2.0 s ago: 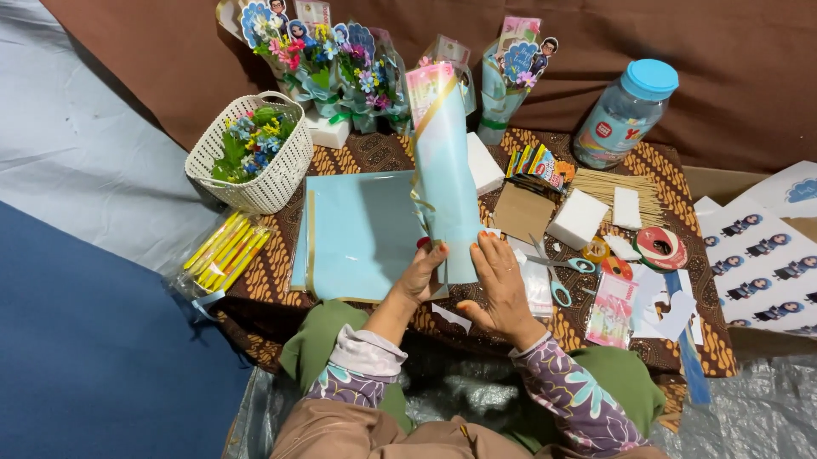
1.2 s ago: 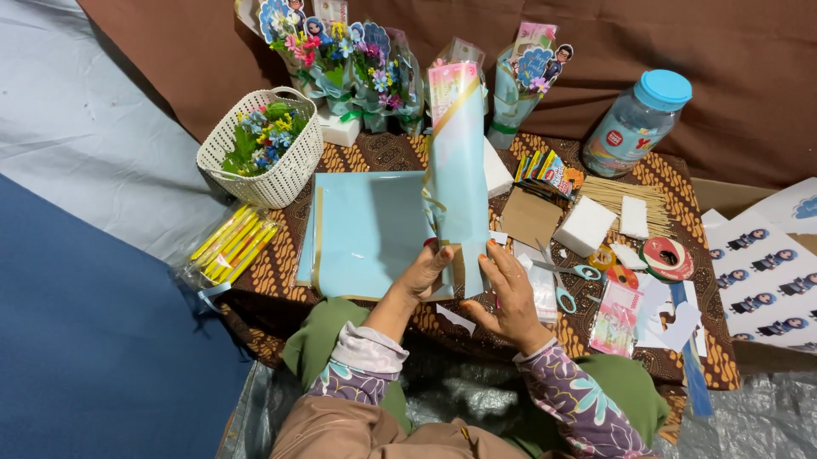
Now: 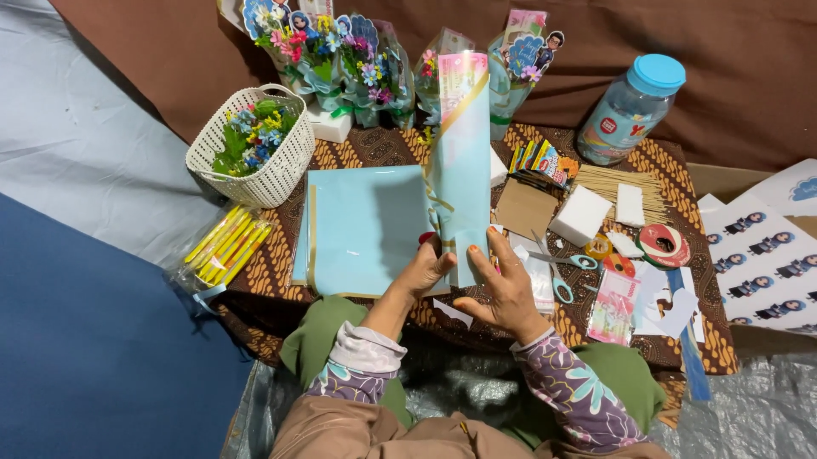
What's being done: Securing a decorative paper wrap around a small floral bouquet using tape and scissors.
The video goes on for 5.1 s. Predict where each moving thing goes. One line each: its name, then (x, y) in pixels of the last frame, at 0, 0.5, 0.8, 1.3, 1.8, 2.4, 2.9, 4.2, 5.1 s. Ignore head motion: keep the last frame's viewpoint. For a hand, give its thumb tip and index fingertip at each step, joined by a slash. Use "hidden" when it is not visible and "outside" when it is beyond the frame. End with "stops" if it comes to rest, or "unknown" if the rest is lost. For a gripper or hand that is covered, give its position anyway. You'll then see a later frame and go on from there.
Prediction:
flower bouquet wrapped in light blue gold-edged paper: (461, 167) (460, 166) (457, 167) (449, 173) (455, 170) (438, 163) (467, 167) (501, 175) (507, 184)
left hand: (464, 252)/(461, 223) (458, 253)/(461, 225) (457, 247)/(466, 230) (431, 227)/(455, 225) (431, 232)/(457, 224) (445, 242)/(458, 229) (471, 272)/(467, 235) (483, 265)/(477, 233) (483, 272)/(479, 234)
right hand: (452, 305)/(468, 248) (446, 301)/(463, 248) (449, 304)/(471, 244) (479, 281)/(478, 234) (480, 287)/(478, 234) (473, 295)/(483, 231) (474, 269)/(493, 221) (494, 272)/(524, 209) (498, 276)/(534, 209)

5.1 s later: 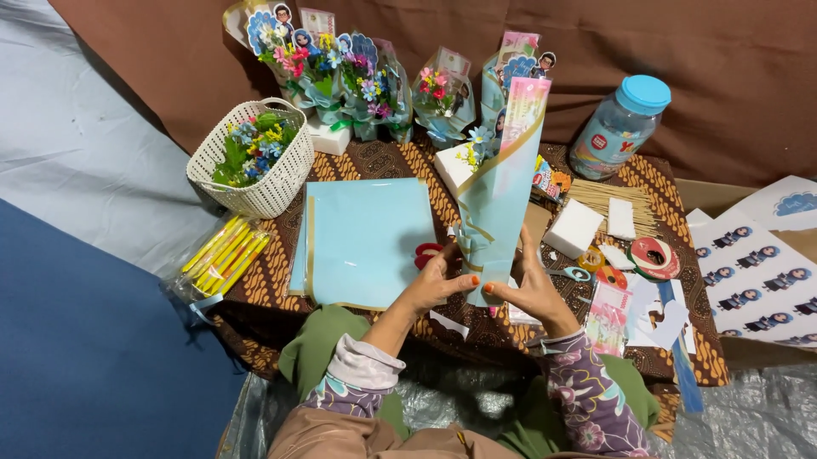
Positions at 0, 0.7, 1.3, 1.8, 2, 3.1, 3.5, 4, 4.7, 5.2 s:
flower bouquet wrapped in light blue gold-edged paper: (499, 195) (486, 194) (424, 173) (450, 173) (446, 175) (463, 177) (476, 189) (491, 183) (527, 194) (487, 186)
left hand: (477, 280)/(472, 243) (481, 278)/(473, 248) (416, 231)/(438, 219) (449, 254)/(457, 234) (444, 256)/(453, 236) (468, 264)/(463, 230) (489, 259)/(445, 218) (472, 262)/(456, 224) (509, 286)/(467, 247) (478, 265)/(462, 243)
right hand: (491, 284)/(525, 219) (475, 286)/(509, 220) (529, 266)/(560, 215) (471, 287)/(489, 234) (484, 295)/(492, 234) (505, 281)/(490, 236) (473, 287)/(486, 251) (482, 270)/(506, 242) (517, 272)/(513, 245) (494, 266)/(504, 236)

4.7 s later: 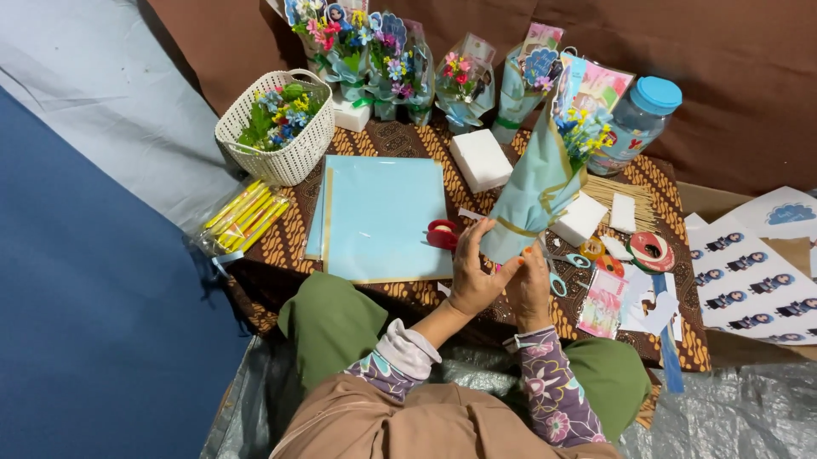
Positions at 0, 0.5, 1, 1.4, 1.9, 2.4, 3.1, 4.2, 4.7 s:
flower bouquet wrapped in light blue gold-edged paper: (545, 172) (506, 164) (498, 173) (455, 189) (452, 196) (464, 190) (466, 183) (504, 199) (489, 201)
left hand: (521, 257)/(485, 217) (490, 240)/(476, 219) (473, 243)/(464, 223) (453, 254)/(427, 238) (448, 261)/(424, 244) (456, 252)/(433, 240) (460, 246)/(438, 234) (453, 249)/(451, 223) (460, 243)/(438, 224)
right hand: (528, 247)/(526, 222) (506, 241)/(518, 214) (495, 247)/(502, 224) (460, 258)/(464, 233) (454, 260)/(460, 244) (464, 256)/(469, 239) (464, 254)/(470, 236) (470, 241)/(478, 245) (480, 249)/(482, 248)

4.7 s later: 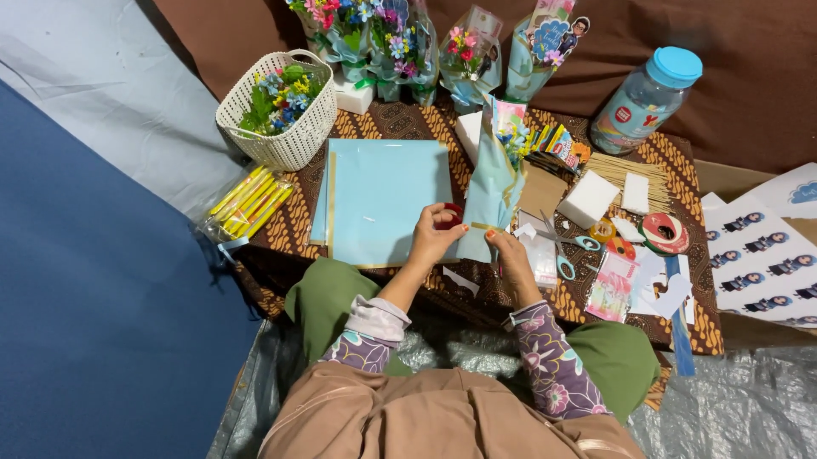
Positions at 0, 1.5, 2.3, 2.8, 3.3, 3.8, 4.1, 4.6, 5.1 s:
flower bouquet wrapped in light blue gold-edged paper: (495, 182) (429, 183) (459, 178) (449, 196) (485, 210) (491, 211) (481, 196) (475, 204) (461, 208)
left hand: (465, 226)/(443, 206) (428, 235)/(446, 216) (451, 243)/(429, 211) (458, 251)/(439, 221) (476, 261)/(466, 224) (484, 263)/(473, 224) (491, 263)/(475, 231) (488, 267)/(474, 239) (480, 265)/(448, 242)
right hand: (485, 232)/(488, 231) (533, 232)/(484, 220) (516, 275)/(516, 269) (516, 278)/(523, 268) (523, 280)/(529, 271) (514, 282)/(525, 270) (492, 275)/(516, 242) (495, 271)/(497, 250) (481, 275)/(483, 257)

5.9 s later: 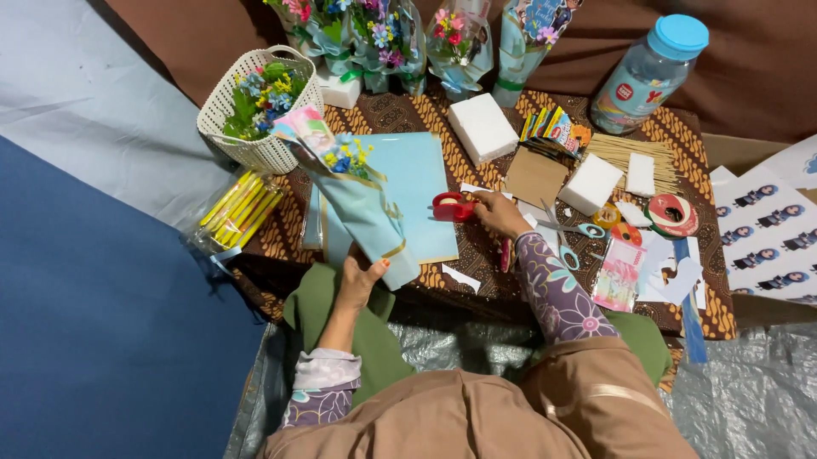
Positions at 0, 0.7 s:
flower bouquet wrapped in light blue gold-edged paper: (354, 198) (409, 182)
left hand: (391, 265)/(372, 238) (423, 257)/(412, 225)
right hand: (476, 210)/(470, 200) (470, 219)/(472, 222)

